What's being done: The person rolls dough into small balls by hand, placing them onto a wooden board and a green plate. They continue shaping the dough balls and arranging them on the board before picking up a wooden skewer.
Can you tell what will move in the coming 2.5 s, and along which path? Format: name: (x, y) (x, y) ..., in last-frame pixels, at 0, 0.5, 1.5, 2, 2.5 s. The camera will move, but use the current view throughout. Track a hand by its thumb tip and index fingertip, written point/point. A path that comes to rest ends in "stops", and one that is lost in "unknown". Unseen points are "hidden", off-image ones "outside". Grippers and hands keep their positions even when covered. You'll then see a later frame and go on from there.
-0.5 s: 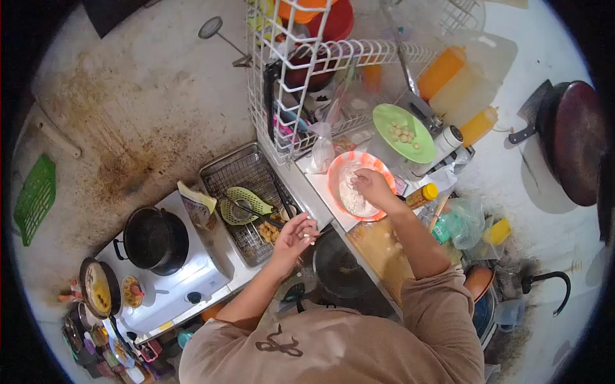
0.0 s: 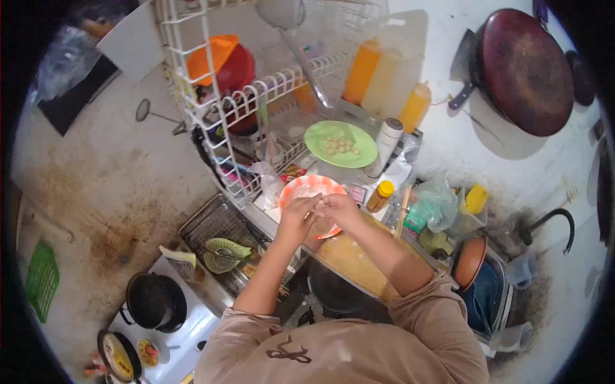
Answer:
small piece of white dough: (319, 202) (358, 206) hidden hidden hidden
left hand: (318, 217)/(319, 194) (304, 207)/(304, 194) (387, 234)/(409, 221) (403, 251)/(425, 244) (389, 252)/(393, 232)
right hand: (317, 206)/(316, 207) (357, 206)/(352, 209) (391, 272)/(412, 230) (396, 289)/(416, 255) (404, 281)/(416, 260)

